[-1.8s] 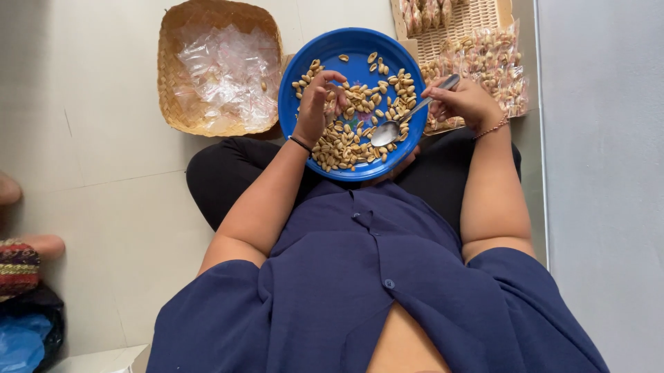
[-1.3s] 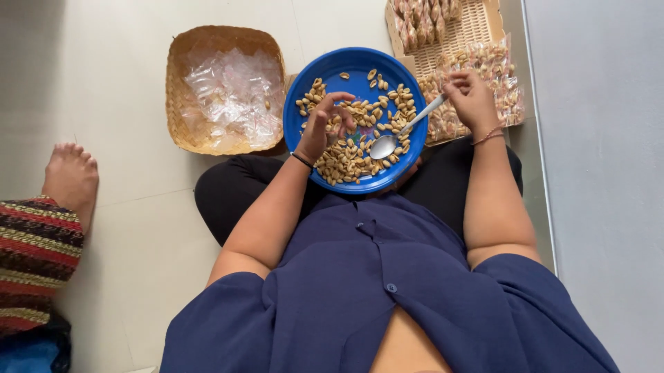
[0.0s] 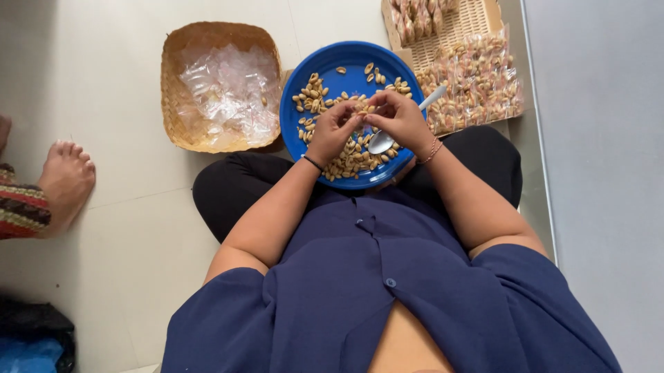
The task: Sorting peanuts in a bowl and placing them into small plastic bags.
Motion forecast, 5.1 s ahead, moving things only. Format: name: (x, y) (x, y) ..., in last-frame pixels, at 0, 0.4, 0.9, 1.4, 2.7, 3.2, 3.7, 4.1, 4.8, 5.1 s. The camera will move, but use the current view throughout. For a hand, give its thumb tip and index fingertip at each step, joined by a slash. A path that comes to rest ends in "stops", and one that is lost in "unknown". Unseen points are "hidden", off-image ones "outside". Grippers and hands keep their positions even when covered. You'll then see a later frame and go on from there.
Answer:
small clear plastic bag: (360, 110) (362, 111) (362, 116) (360, 116) (358, 122) (357, 116) (358, 117) (379, 100) (445, 42) (449, 42)
left hand: (362, 118)/(364, 107) (363, 118)/(366, 111) (359, 116)/(363, 113) (363, 119)/(366, 113) (357, 120)/(361, 113) (363, 132)/(359, 115) (362, 128)/(360, 116) (361, 126)/(357, 99) (344, 111)/(344, 97) (345, 112)/(345, 97)
right hand: (365, 119)/(369, 104) (365, 119)/(367, 105) (366, 114)/(367, 109) (366, 115)/(368, 107) (364, 114)/(366, 114) (366, 112)/(371, 108) (362, 123)/(364, 106) (389, 96)/(394, 85) (434, 44)/(442, 47) (445, 43)/(447, 34)

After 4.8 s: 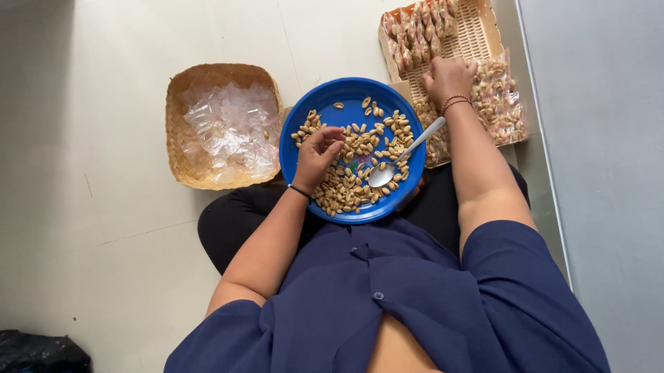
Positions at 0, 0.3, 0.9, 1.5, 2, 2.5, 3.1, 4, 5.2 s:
small clear plastic bag: (437, 73) (441, 72) (439, 79) (447, 96) hidden hidden hidden hidden hidden
small clear plastic bag: hidden hidden hidden hidden hidden hidden (246, 127) (312, 147) (361, 168)
left hand: (342, 145)/(341, 132) (343, 146)/(342, 132) (340, 143)/(340, 130) (244, 110)/(249, 106) (253, 130)/(247, 118) (258, 134)/(260, 117) (263, 129)/(261, 129) (307, 148)/(309, 150) (359, 167)/(362, 169)
right hand: (427, 74)/(434, 77) (437, 73)/(439, 65) (437, 72)/(443, 69) (464, 103)/(464, 112) (449, 117)/(451, 125) (456, 117)/(454, 124) (454, 113)/(454, 127) (380, 153)/(374, 145) (361, 176)/(370, 178)

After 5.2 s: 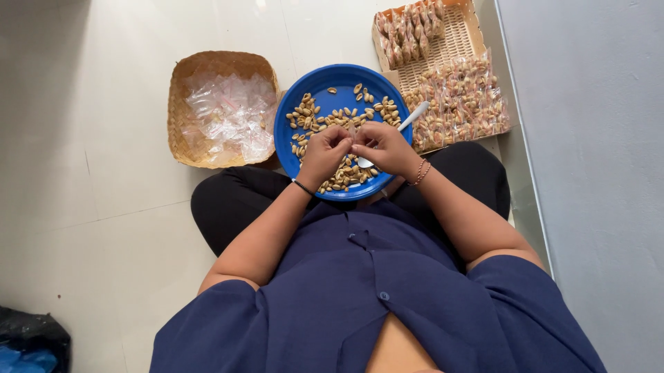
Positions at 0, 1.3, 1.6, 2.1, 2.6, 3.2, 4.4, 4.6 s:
metal spoon: (395, 133) (395, 133) (395, 133) (395, 133) (395, 133) (395, 132) (356, 133) (381, 115)
small clear plastic bag: (352, 142) (358, 140) (351, 144) (346, 147) (347, 150) (307, 128) stops
left hand: (350, 141)/(353, 144) (359, 148)/(360, 148) (360, 154)/(353, 133) (354, 150)/(353, 141) (357, 150)/(354, 145) (325, 121)/(316, 129) stops
right hand: (351, 149)/(360, 152) (363, 138)/(355, 138) (368, 138)/(362, 145) (349, 145)/(351, 143) (351, 149)/(349, 147) (413, 105)/(414, 101) (376, 114)/(365, 124) (412, 93)/(400, 103)

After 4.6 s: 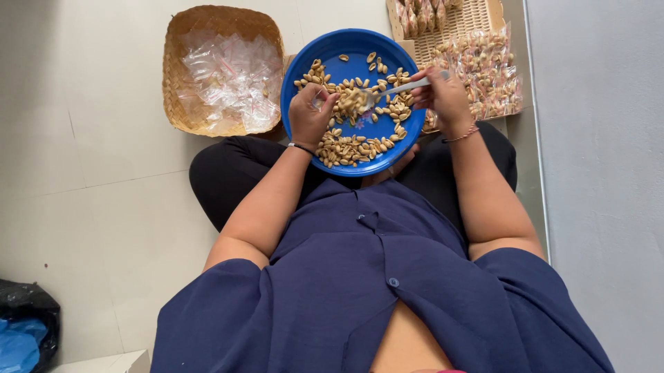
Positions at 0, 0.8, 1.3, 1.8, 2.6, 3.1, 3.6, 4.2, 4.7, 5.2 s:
metal spoon: (396, 90) (378, 97) (380, 100) (373, 106) (380, 103) (422, 75) (387, 98) (385, 105) (384, 105) (407, 89)
small clear plastic bag: (317, 102) (342, 107) (341, 109) (341, 107) (336, 104) (334, 105) (346, 111) stops
left hand: (338, 95)/(325, 100) (354, 102)/(348, 103) (354, 103)/(347, 102) (357, 104)/(347, 105) (358, 100)/(348, 98) (351, 100)/(342, 99) (356, 109)/(353, 104) (362, 112)/(355, 105) (364, 110)/(357, 102) (356, 109)/(351, 96)
right hand: (431, 67)/(416, 78) (386, 85)/(384, 92) (393, 91)/(392, 96) (376, 106)/(376, 106) (400, 82)/(390, 92) (468, 46)/(449, 60) (404, 84)/(396, 91) (397, 98)/(394, 98) (399, 103)/(396, 101) (431, 69)/(425, 77)

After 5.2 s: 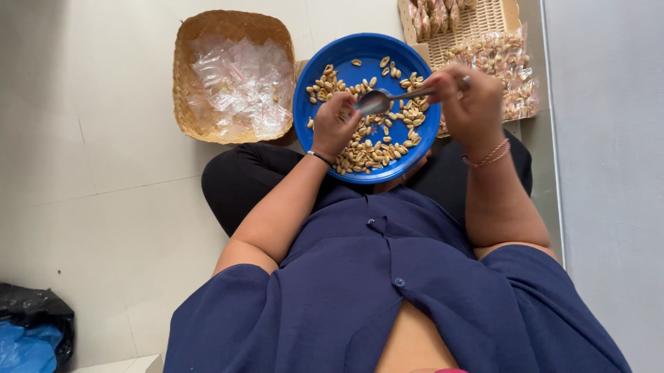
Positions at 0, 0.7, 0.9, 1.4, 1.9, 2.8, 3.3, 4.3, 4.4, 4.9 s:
metal spoon: (410, 94) (389, 114) (412, 95) (391, 98) (385, 106) (376, 108) (428, 113) (426, 120) stops
small clear plastic bag: (347, 114) (338, 112) (337, 111) (347, 112) (347, 114) (344, 114) (347, 113) (365, 124) (367, 123) (375, 124)
left hand: (359, 113)/(355, 101) (359, 110)/(347, 94) (357, 108)/(343, 89) (360, 118)/(351, 93) (366, 116)/(353, 95) (358, 112)/(351, 90) (367, 117)/(354, 84) (367, 135)/(360, 78) (380, 140)/(373, 83) (374, 116)/(379, 115)
right hand: (433, 74)/(427, 82) (411, 85)/(402, 98) (449, 63)/(436, 79) (413, 86)/(410, 90) (406, 99)/(398, 101) (395, 102)/(392, 108) (457, 94)/(452, 98) (359, 144)/(361, 131) (363, 139)/(367, 131) (381, 127)/(384, 113)

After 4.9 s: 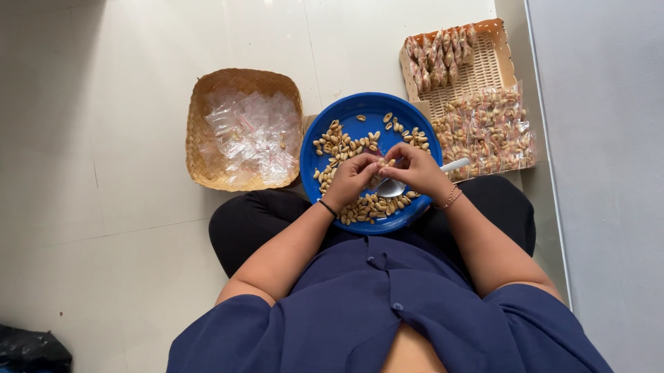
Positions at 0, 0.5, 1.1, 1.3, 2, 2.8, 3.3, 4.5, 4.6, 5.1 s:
left hand: (377, 163)/(383, 163) (377, 166)/(379, 157) (371, 158)/(374, 153) (372, 157)/(376, 153) (373, 158)/(377, 158) (370, 153)/(373, 150) (372, 155)/(375, 154) (382, 179)/(379, 159) (376, 176)/(375, 160) (374, 181)/(373, 168)
right hand: (384, 174)/(387, 161) (380, 172)/(384, 159) (377, 163)/(381, 156) (376, 161)/(380, 151) (384, 153)/(383, 149) (375, 163)/(378, 156) (376, 159)/(380, 157) (375, 172)/(379, 157) (376, 174)/(381, 158) (376, 178)/(386, 167)

